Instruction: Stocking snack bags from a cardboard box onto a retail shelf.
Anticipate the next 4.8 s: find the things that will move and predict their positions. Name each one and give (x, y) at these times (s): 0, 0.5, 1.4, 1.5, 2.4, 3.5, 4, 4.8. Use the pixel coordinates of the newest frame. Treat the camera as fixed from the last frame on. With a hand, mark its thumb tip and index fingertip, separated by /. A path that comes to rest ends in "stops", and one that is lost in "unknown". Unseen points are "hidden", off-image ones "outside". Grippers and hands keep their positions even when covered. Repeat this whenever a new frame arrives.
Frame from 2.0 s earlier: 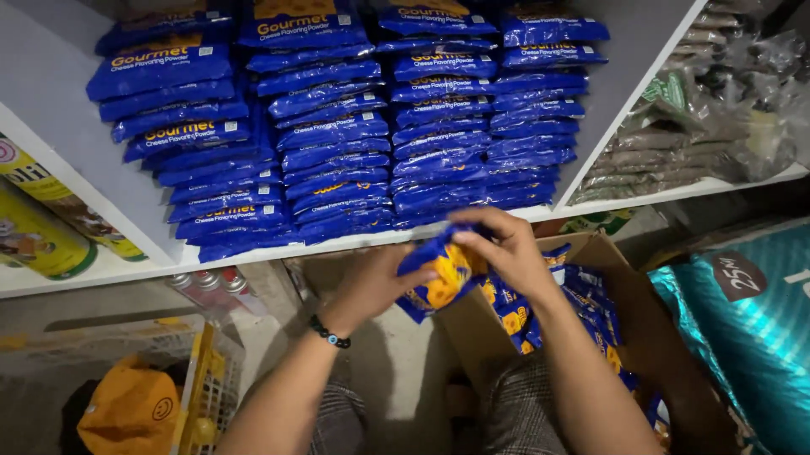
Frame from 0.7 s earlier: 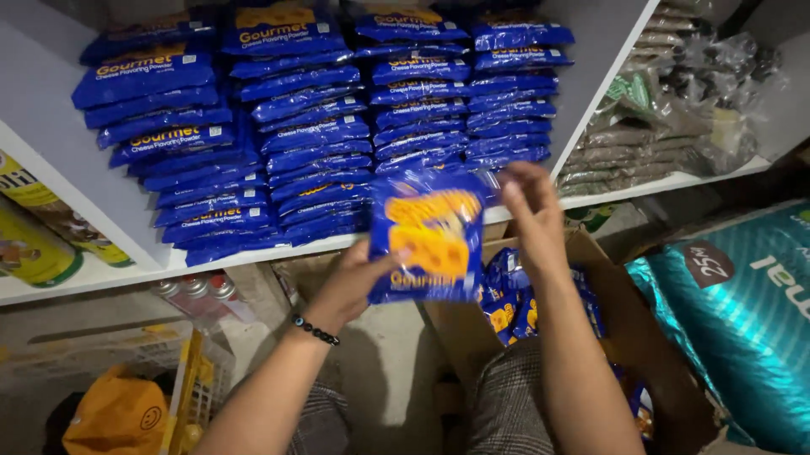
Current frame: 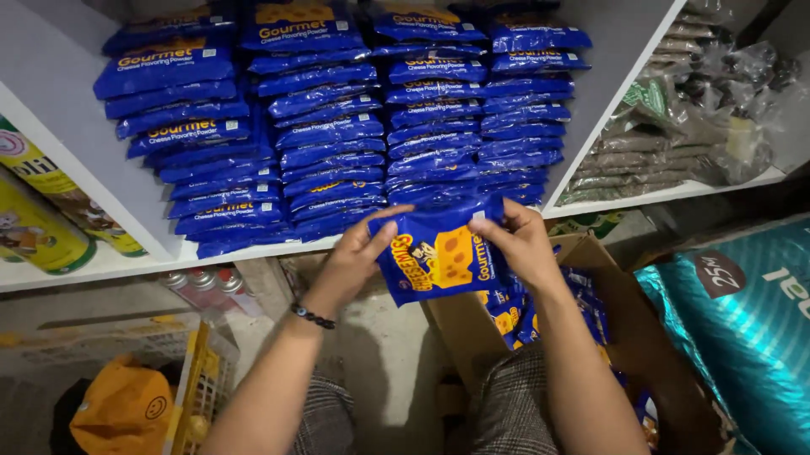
blue cheese powder bag: (440, 253) (415, 258) (435, 259) (426, 252) (450, 206) (411, 180) (423, 60) outside
left hand: (398, 228)/(413, 220) (364, 197)/(375, 207) (415, 223)/(411, 225) (396, 211)/(392, 218) (419, 234)/(412, 208) (364, 218)/(360, 192) (364, 101)/(343, 49) (354, 5)/(360, 7)
right hand: (476, 223)/(472, 215) (462, 253)/(458, 244) (452, 236)/(452, 232) (470, 232)/(469, 229) (461, 218)/(455, 204) (444, 214)/(454, 170) (463, 136)/(493, 45) (455, 1)/outside

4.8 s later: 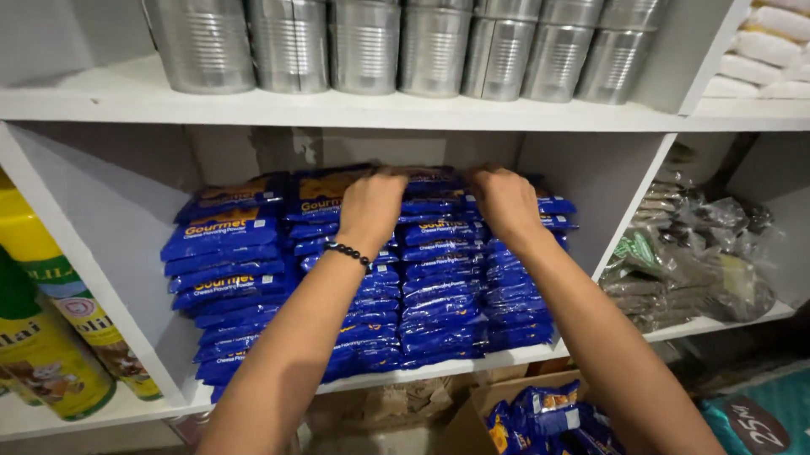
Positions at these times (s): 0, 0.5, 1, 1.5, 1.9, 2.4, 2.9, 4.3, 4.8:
blue cheese powder bag: (428, 185) (430, 182) (430, 194) (429, 198) (482, 214) hidden hidden hidden hidden
blue cheese powder bag: hidden hidden hidden hidden hidden hidden outside outside (551, 446)
left hand: (395, 189)/(399, 189) (397, 186)/(403, 180) (389, 185)/(391, 183) (392, 182)/(394, 181) (447, 225)/(460, 208) outside outside outside outside
right hand: (474, 186)/(470, 176) (486, 198)/(466, 185) (480, 199)/(459, 185) (482, 201)/(463, 195) (535, 255)/(522, 229) outside outside outside outside/(600, 432)

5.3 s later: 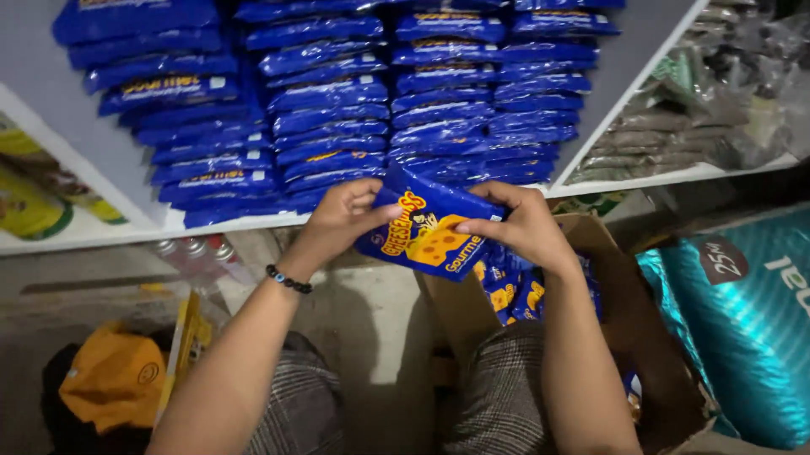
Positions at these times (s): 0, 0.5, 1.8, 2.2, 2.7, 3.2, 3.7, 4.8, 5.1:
blue cheese powder bag: (428, 227) (426, 230) (441, 245) (445, 248) (436, 209) (442, 225) (475, 181) (443, 243) (442, 241)
left hand: (394, 212)/(398, 196) (407, 197)/(410, 192) (439, 240)/(436, 234) (444, 244)/(439, 230) (402, 185)/(418, 186) (392, 174)/(423, 186) (425, 236)/(426, 227) (436, 206)/(406, 212) (425, 197)/(390, 214)
right hand: (460, 229)/(464, 202) (471, 227)/(474, 206) (451, 224)/(449, 212) (445, 225)/(448, 216) (485, 203)/(484, 181) (491, 183)/(480, 180) (547, 168)/(526, 160) (461, 220)/(456, 210) (469, 217)/(464, 213)

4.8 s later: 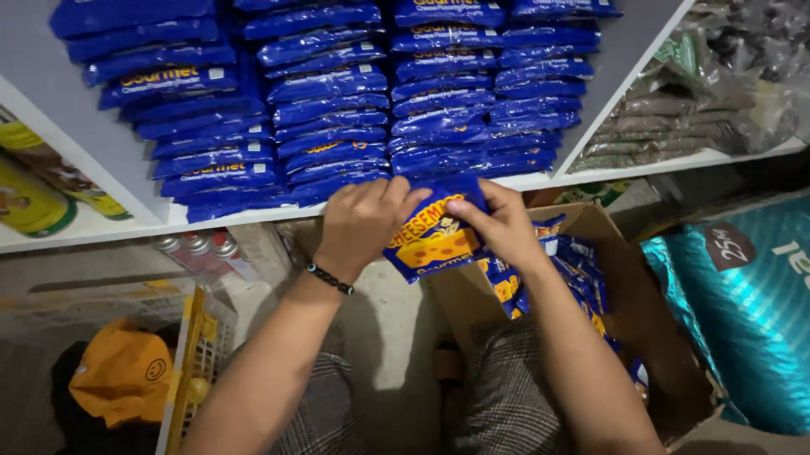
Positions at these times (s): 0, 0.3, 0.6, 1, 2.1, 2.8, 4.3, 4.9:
blue cheese powder bag: (434, 230) (433, 229) (449, 188) (461, 200) outside outside outside hidden
left hand: (426, 193)/(396, 200) (414, 184)/(378, 203) (417, 200)/(425, 177) (420, 231)/(415, 189) outside outside outside (551, 339)/(573, 322)
right hand: (452, 206)/(447, 196) (460, 203)/(455, 199) (500, 158)/(495, 155) (511, 154)/(510, 142) outside outside (427, 172)/(418, 127) (656, 393)/(670, 384)

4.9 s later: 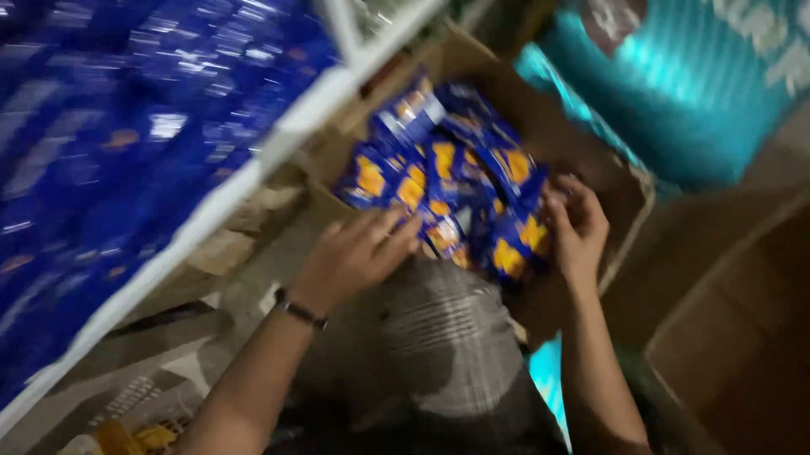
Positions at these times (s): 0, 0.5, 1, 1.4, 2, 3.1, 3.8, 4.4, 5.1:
blue cheese powder bag: hidden (507, 200) (491, 212) (489, 220) (500, 197) (351, 149) (230, 282) (247, 330) (8, 185)
left hand: (413, 248)/(418, 219) (473, 207)/(479, 187) (474, 229)/(463, 223) (488, 262)/(476, 256) (497, 211)/(492, 196) (326, 229)/(341, 220) (245, 249)/(245, 234) (240, 253)/(231, 239) outside
right hand: (553, 201)/(562, 182) (541, 189)/(542, 177) (497, 229)/(493, 221) (498, 247)/(492, 229) (517, 180)/(523, 178) (402, 181)/(390, 117) (225, 303)/(212, 288) (199, 316)/(177, 312) (169, 114)/(175, 121)

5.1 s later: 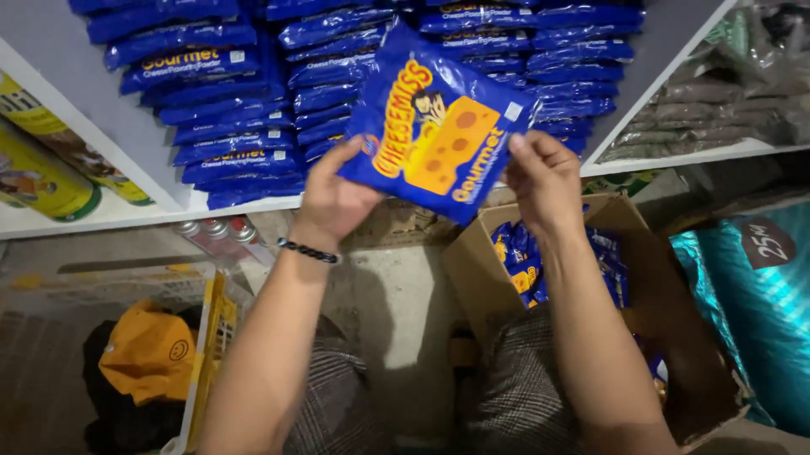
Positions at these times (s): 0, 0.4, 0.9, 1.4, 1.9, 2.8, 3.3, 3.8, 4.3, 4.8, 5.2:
blue cheese powder bag: (439, 124) (462, 182) (449, 219) (442, 216) (443, 199) (453, 126) (462, 179) (432, 190) (443, 200) (454, 157) (451, 140)
left hand: (359, 138)/(385, 109) (406, 182)/(416, 174) (449, 200)/(443, 194) (443, 219)/(431, 206) (416, 162)/(414, 149) (365, 137)/(375, 127) (404, 182)/(398, 182) (422, 187)/(426, 183) (418, 178)/(424, 165) (435, 173)/(426, 138) (432, 164)/(405, 124)
right hand: (511, 141)/(508, 146) (528, 141)/(526, 138) (474, 173)/(480, 161) (468, 179)/(479, 152) (469, 166)/(467, 151) (494, 147)/(489, 129) (513, 144)/(501, 157) (507, 155)/(514, 124) (470, 166)/(470, 148) (483, 166)/(488, 127) (478, 176)/(500, 126)

